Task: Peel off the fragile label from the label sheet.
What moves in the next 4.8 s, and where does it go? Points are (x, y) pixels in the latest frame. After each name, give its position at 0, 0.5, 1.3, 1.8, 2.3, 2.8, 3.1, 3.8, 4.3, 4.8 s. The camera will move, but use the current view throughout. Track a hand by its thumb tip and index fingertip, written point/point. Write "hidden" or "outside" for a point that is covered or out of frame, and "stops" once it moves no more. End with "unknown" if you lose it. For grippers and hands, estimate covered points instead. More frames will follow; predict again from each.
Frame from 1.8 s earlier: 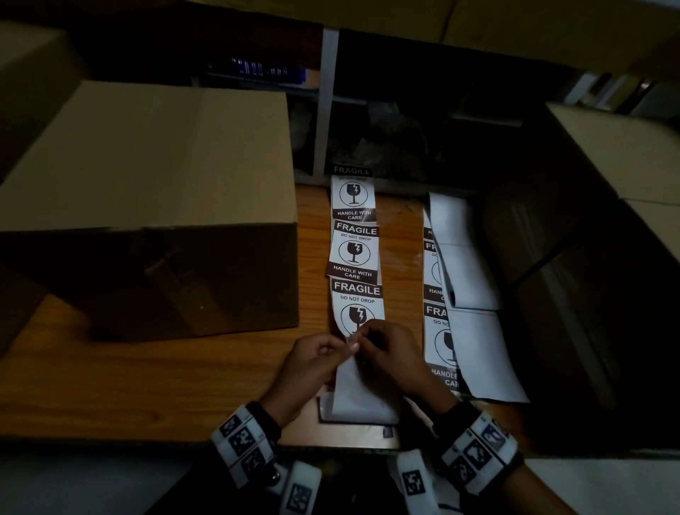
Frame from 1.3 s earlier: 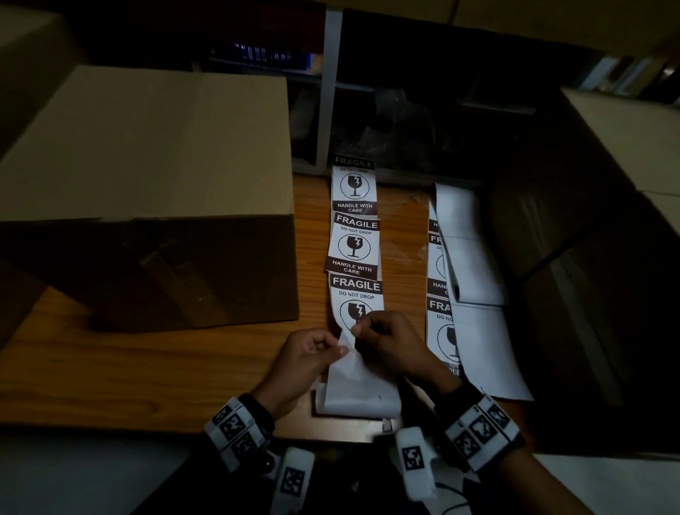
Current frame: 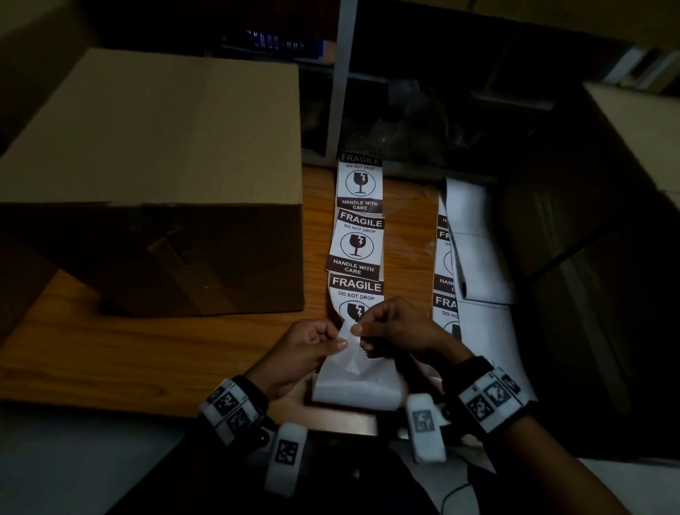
strip of fragile labels on white backing: (356, 284) (357, 275) (357, 267) (370, 270) (373, 272) (373, 272) (369, 273) (368, 269) stops
left hand: (346, 345)/(343, 343) (355, 337)/(360, 336) (349, 329)/(346, 314) (379, 328)/(393, 321) (380, 327)/(389, 324) (390, 335)/(393, 327) (383, 330)/(391, 328) (351, 351)/(347, 353) (338, 363)/(342, 351) (341, 364)/(345, 351)
right hand: (353, 330)/(359, 339) (350, 322)/(358, 329) (375, 335)/(381, 344) (390, 330)/(385, 341) (393, 337)/(387, 337) (394, 343)/(386, 328) (397, 350)/(390, 342) (385, 318)/(392, 309) (343, 320)/(352, 328) (352, 321)/(357, 321)

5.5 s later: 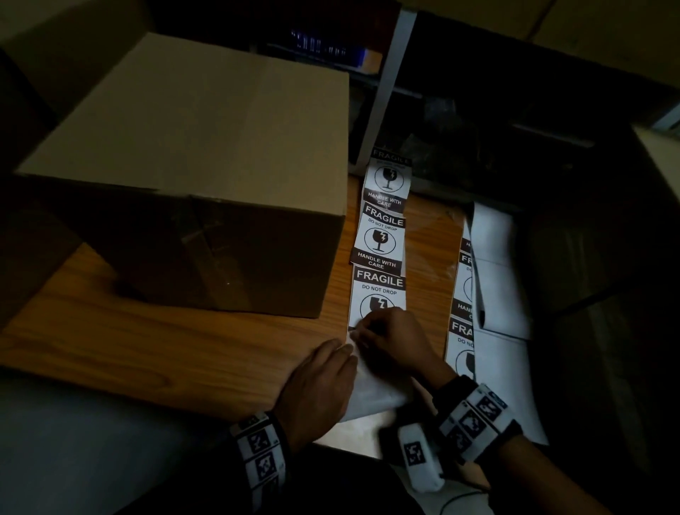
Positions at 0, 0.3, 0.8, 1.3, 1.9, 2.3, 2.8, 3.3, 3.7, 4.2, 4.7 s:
strip of fragile labels on white backing: (379, 282) (381, 283) (384, 284) (388, 284) (387, 285) (390, 285) (393, 282) (392, 284) (394, 283) (391, 283) (381, 284)
left hand: (347, 379)/(351, 361) (355, 375)/(355, 350) (353, 378)/(351, 358) (353, 378)/(354, 358) (357, 346)/(346, 329) (362, 327)/(365, 327) (373, 324)/(379, 324) (378, 324)/(387, 324) (378, 323)/(385, 321) (381, 345)/(384, 342) (362, 336)/(358, 335)
right hand: (352, 331)/(354, 335) (358, 324)/(358, 333) (369, 329)/(364, 334) (376, 330)/(371, 325) (368, 325)/(368, 340) (380, 326)/(378, 335) (412, 299)/(388, 319) (382, 313)/(385, 325) (388, 311)/(379, 320) (386, 310)/(386, 334) (419, 314)/(405, 315)

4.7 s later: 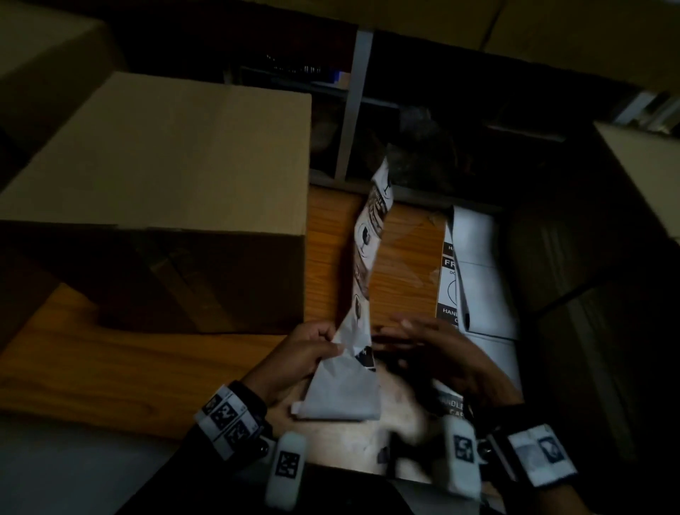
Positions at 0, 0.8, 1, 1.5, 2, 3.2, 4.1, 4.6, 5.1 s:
left hand: (344, 349)/(340, 348) (348, 356)/(354, 348) (346, 358)/(353, 349) (346, 365)/(356, 358) (345, 366)/(354, 359) (330, 368)/(325, 358) (337, 429)/(336, 410) (334, 432)/(337, 407) (347, 435)/(341, 384)
right hand: (396, 323)/(386, 325) (347, 333)/(347, 346) (351, 337)/(353, 345) (360, 340)/(368, 347) (362, 338)/(369, 347) (339, 362)/(346, 366) (348, 359)/(353, 359) (354, 359)/(353, 357) (347, 367)/(349, 359)

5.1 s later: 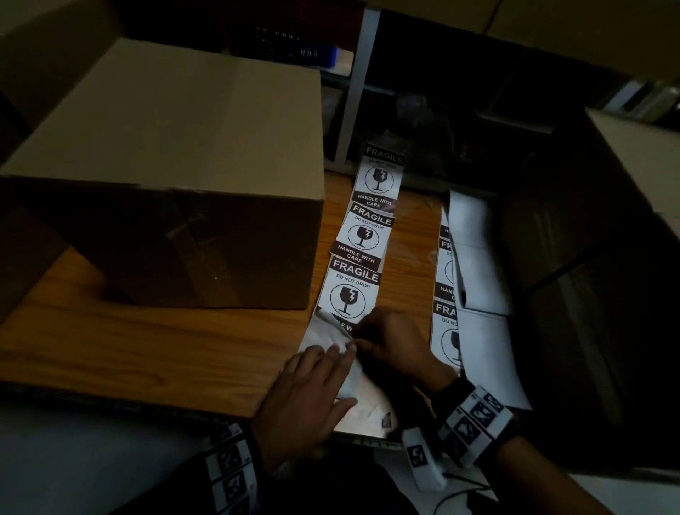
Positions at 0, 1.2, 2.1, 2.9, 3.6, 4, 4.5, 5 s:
strip of fragile labels on white backing: (354, 273) (351, 276) (351, 280) (349, 280) (354, 282) (343, 282) (351, 281) (366, 289)
left hand: (353, 401)/(346, 356) (347, 404)/(349, 369) (351, 412)/(345, 387) (345, 412)/(343, 387) (337, 416)/(343, 392) (314, 409)/(324, 390) (300, 401)/(312, 394) (319, 357)/(316, 350)
right hand: (351, 340)/(352, 333) (367, 324)/(367, 332) (356, 360)/(349, 349) (359, 344)/(358, 341) (339, 338)/(346, 347) (334, 337)/(341, 348) (344, 331)/(341, 306) (347, 316)/(350, 317)

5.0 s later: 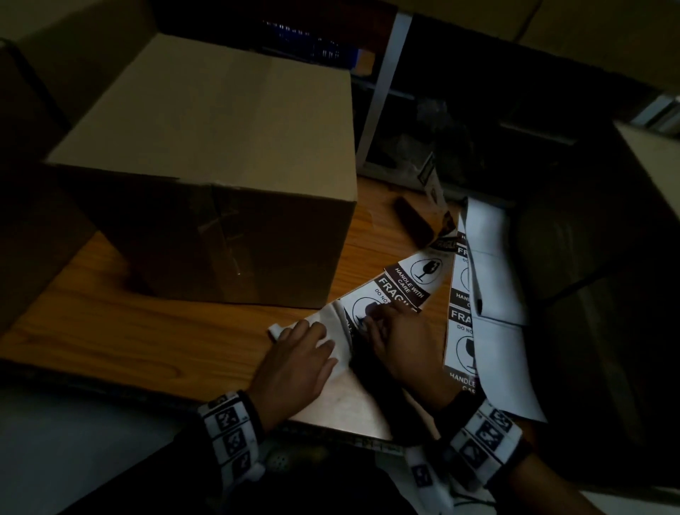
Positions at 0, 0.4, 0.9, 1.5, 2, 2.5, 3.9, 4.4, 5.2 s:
strip of fragile labels on white backing: (385, 292) (385, 293) (382, 290) (383, 288) (384, 288) (384, 286) (382, 294) (368, 297) (363, 298)
left hand: (336, 358)/(332, 350) (328, 361)/(316, 340) (323, 364)/(312, 332) (324, 364)/(314, 331) (324, 366)/(314, 331) (324, 366)/(316, 332) (354, 340)/(346, 344) (324, 374)/(320, 356) (324, 365)/(310, 331)
right hand: (365, 318)/(367, 319) (333, 316)/(347, 321) (335, 311)/(345, 321) (342, 305)/(349, 316) (350, 303)/(357, 317) (358, 299)/(363, 315) (379, 325)/(372, 323) (334, 309)/(355, 337) (321, 314)/(342, 342)

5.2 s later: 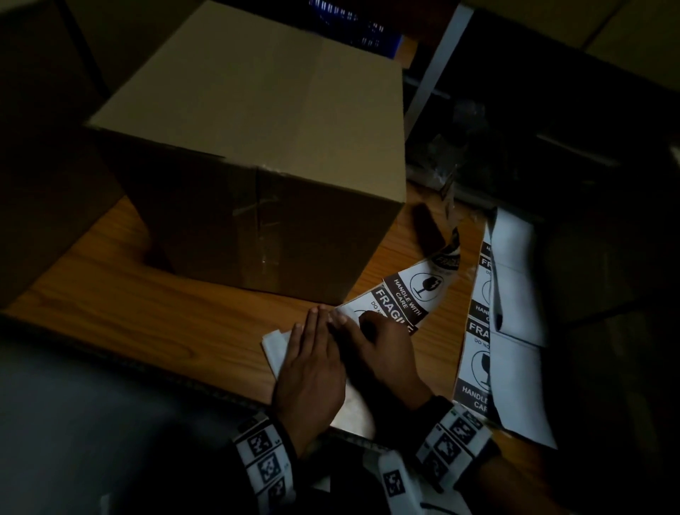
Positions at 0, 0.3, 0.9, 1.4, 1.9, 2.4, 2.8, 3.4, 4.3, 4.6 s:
strip of fragile labels on white backing: (385, 301) (383, 300) (383, 298) (383, 299) (382, 301) (383, 303) (382, 308) (384, 310) (396, 315) (397, 320)
left hand: (337, 364)/(325, 327) (342, 357)/(319, 324) (341, 357)/(318, 324) (342, 360)/(319, 324) (343, 361)/(320, 325) (344, 362)/(321, 326) (339, 374)/(320, 325) (342, 363)/(321, 328) (346, 372)/(338, 322) (378, 346)/(358, 306)
right hand: (342, 312)/(359, 344) (356, 311)/(363, 328) (360, 309)/(364, 314) (370, 305)/(371, 313) (378, 301)/(377, 306) (386, 298)/(385, 302) (391, 295)/(390, 288) (396, 293)/(399, 304) (413, 301)/(406, 302) (395, 300)/(397, 308)

